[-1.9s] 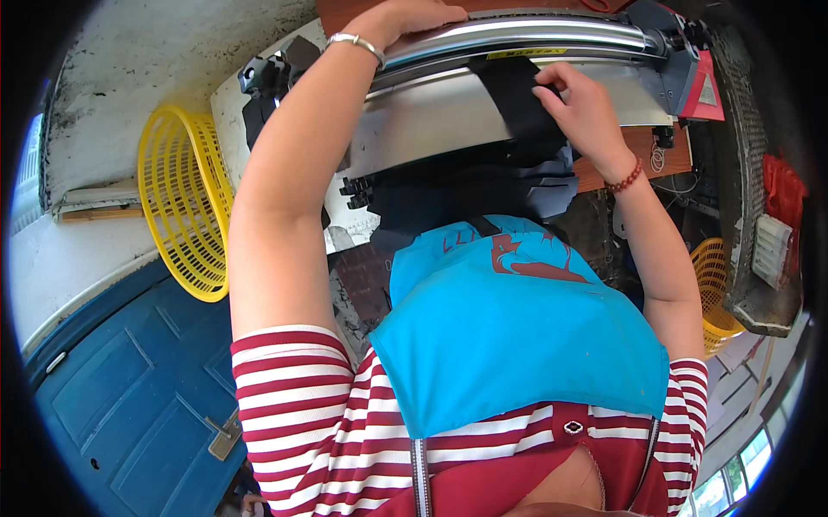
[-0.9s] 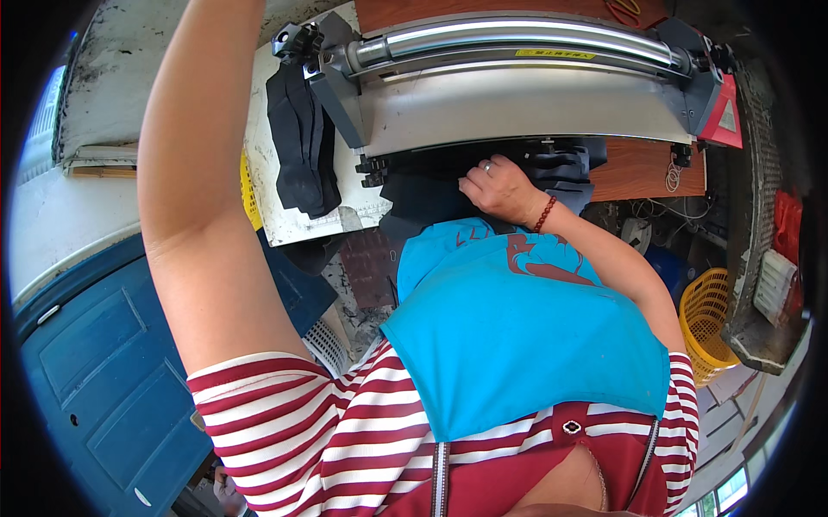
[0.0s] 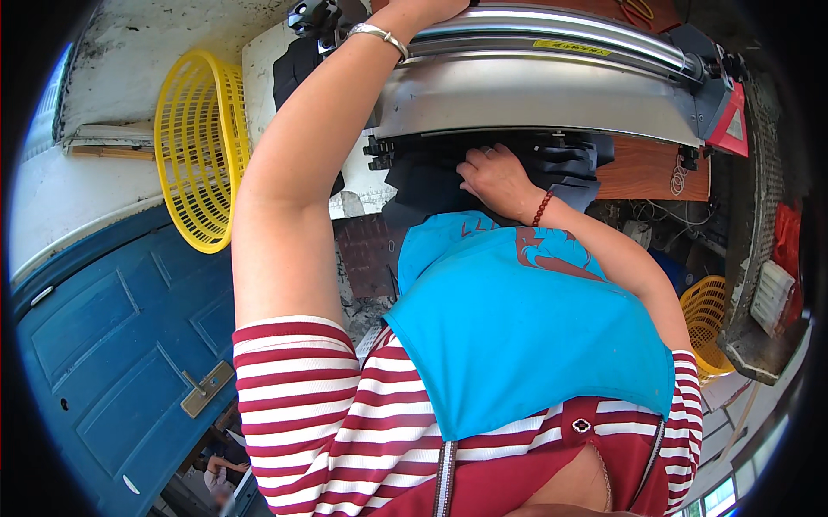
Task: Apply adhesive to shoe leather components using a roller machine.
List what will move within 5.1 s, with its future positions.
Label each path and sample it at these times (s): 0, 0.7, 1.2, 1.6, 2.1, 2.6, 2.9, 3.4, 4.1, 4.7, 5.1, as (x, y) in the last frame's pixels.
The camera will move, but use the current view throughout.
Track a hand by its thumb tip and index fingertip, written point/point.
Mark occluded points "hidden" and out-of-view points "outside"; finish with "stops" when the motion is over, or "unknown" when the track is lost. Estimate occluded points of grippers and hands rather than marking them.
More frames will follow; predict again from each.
black leather piece: hidden hidden (511, 134) (539, 114) (512, 52) hidden hidden hidden hidden hidden hidden
black leather piece: hidden hidden hidden hidden hidden hidden hidden hidden hidden (524, 148) (582, 158)
left hand: outside outside/(447, 3) (484, 1)/(461, 12) (500, 5)/(477, 14) outside outside outside outside outside outside (503, 2)/(478, 20)
right hand: (466, 184)/(469, 176) (476, 175)/(474, 164) (535, 125)/(532, 119) (551, 79)/(555, 72) (484, 182)/(485, 175) outside outside outside (481, 187)/(480, 177) (549, 135)/(549, 120) (610, 127)/(602, 104)

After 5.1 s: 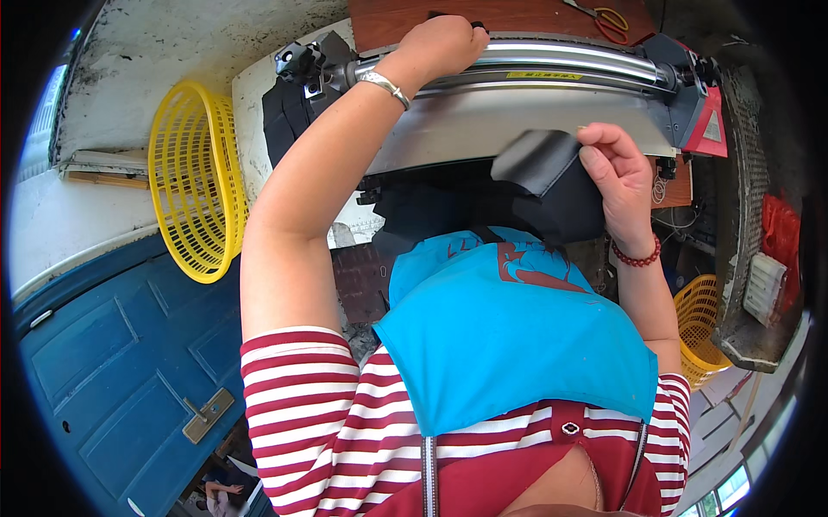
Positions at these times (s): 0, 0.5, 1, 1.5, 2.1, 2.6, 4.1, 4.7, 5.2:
black leather piece: (556, 185) (523, 138) (534, 107) (503, 17) hidden hidden hidden hidden hidden
black leather piece: hidden hidden hidden hidden (527, 136) (530, 101) hidden hidden hidden
black leather piece: hidden hidden hidden hidden hidden hidden (514, 107) (483, 26) hidden
bunch of black leather pieces: (468, 23) (478, 26) (448, 20) (412, 15) (471, 21) hidden hidden (404, 29) (466, 20)
left hand: (480, 35)/(457, 52) (495, 36)/(465, 51) outside outside (486, 38)/(464, 46) outside (460, 19)/(451, 25) outside (471, 42)/(449, 42)
right hand: (582, 153)/(574, 132) (539, 119)/(534, 112) (478, 207)/(475, 193) (469, 209)/(463, 205) (534, 101)/(540, 96) (458, 213)/(464, 203) (511, 143)/(521, 141) (467, 199)/(467, 190) (511, 95)/(520, 92)

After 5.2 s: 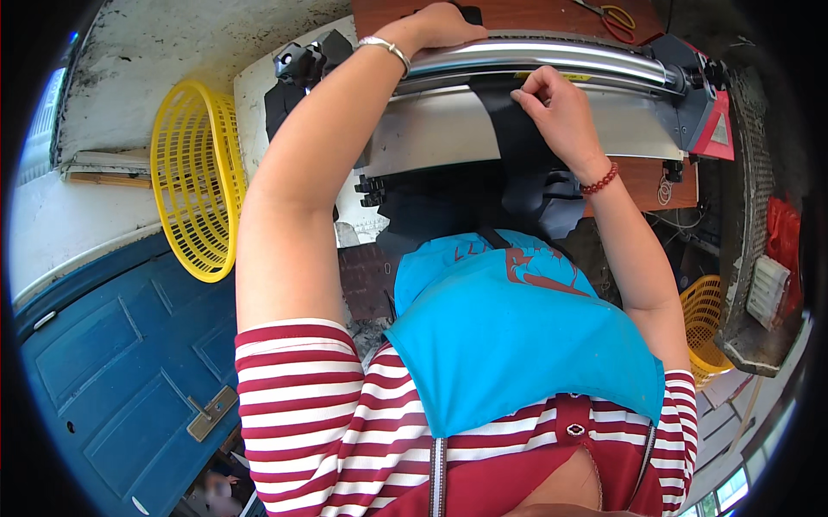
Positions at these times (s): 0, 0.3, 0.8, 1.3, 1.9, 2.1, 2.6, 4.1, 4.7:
black leather piece: (519, 142) (519, 113) hidden hidden hidden hidden hidden hidden hidden
black leather piece: hidden hidden hidden hidden hidden hidden hidden (494, 175) (483, 219)
bunch of black leather pieces: (470, 16) hidden hidden hidden (450, 27) (431, 29) hidden (467, 17) (463, 27)
left hand: (476, 38)/(452, 38) outside unknown
right hand: (516, 94)/(526, 91) (489, 189)/(499, 181) (458, 215)/(460, 213) (471, 217)/(474, 216) (471, 206)/(469, 195) (467, 212)/(466, 201) (476, 222)/(484, 210) (514, 147)/(515, 143) (490, 212)/(494, 203)

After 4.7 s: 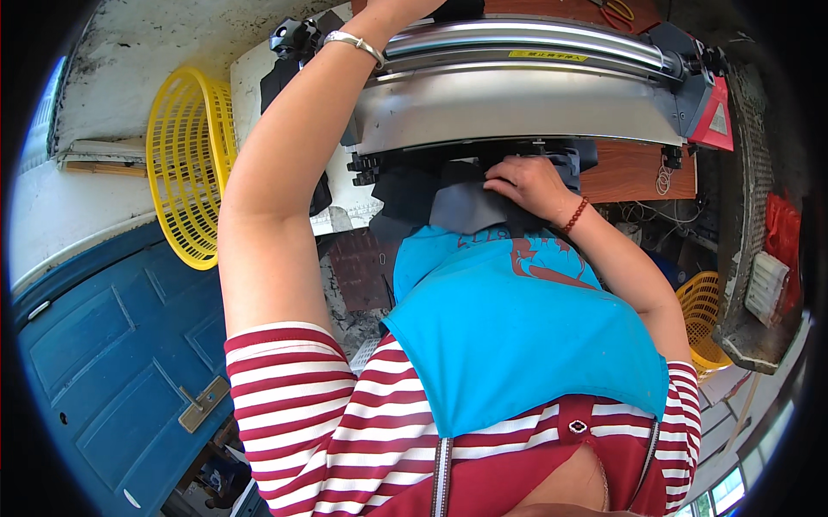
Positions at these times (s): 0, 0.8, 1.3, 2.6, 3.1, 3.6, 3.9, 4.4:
black leather piece: (479, 202) (470, 198) (473, 189) (461, 194) (455, 196) (460, 199) (502, 166) (666, 214)
bunch of black leather pieces: (459, 10) (458, 13) (455, 13) (449, 16) (446, 16) (449, 11) (460, 2) outside
left hand: outside outside outside outside outside/(415, 0) outside/(423, 1) outside outside
right hand: (486, 195)/(490, 186) (492, 211)/(489, 186) (485, 216)/(478, 199) (487, 212)/(479, 205) (487, 211)/(477, 204) (494, 199)/(488, 188) (542, 181)/(539, 164) (692, 219)/(692, 211)

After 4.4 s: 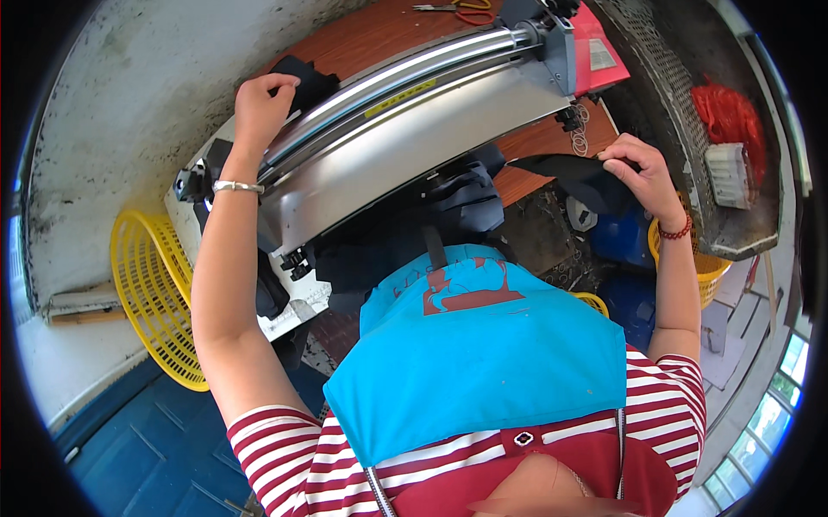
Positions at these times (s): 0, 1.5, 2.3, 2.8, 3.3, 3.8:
black leather piece: (578, 177) (566, 135) (573, 130) (562, 137) (560, 137) (607, 127)
right hand: (606, 167)/(603, 159) (593, 137)/(593, 139) (588, 140)/(591, 146) (591, 139)/(615, 139) (598, 134)/(605, 142) (623, 123)/(621, 109)

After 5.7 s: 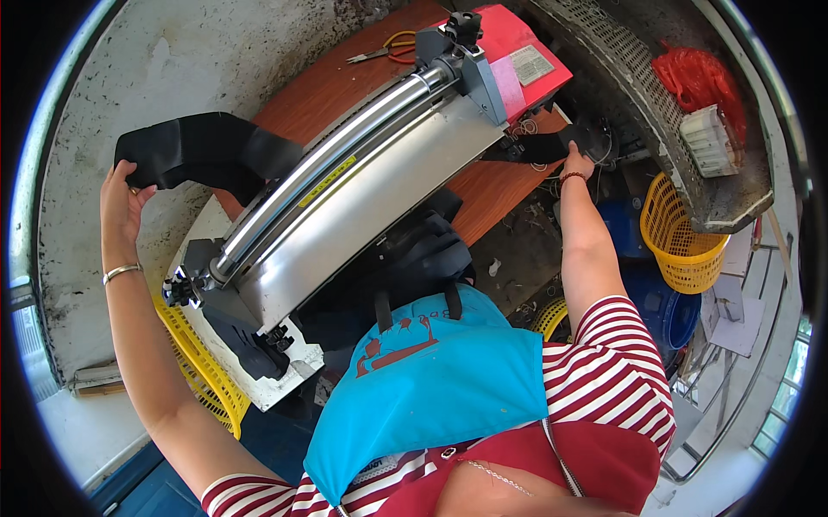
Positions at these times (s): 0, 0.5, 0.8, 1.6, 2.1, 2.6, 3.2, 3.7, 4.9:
black leather piece: (546, 146) (581, 144) (597, 124) (362, 246) (361, 224) (318, 154) hidden hidden hidden
bunch of black leather pieces: (210, 147) (182, 157) (221, 179) (286, 153) (283, 151) (263, 140) (137, 212) (225, 319) (227, 322)
left hand: (135, 160)/(140, 156) (132, 165)/(117, 139) (160, 169)/(174, 155) (283, 171)/(285, 186) (287, 166)/(283, 184) (208, 125)/(207, 128) (86, 244)/(68, 225) (250, 365)/(246, 360) (278, 363)/(274, 354)
right hand: (571, 145)/(577, 156) (608, 140)/(605, 148) (620, 112)/(624, 99) (362, 226)/(353, 224) (342, 195)/(339, 189) (375, 205)/(373, 196) (399, 276)/(393, 269) (420, 273)/(416, 267) (384, 297)/(375, 299)

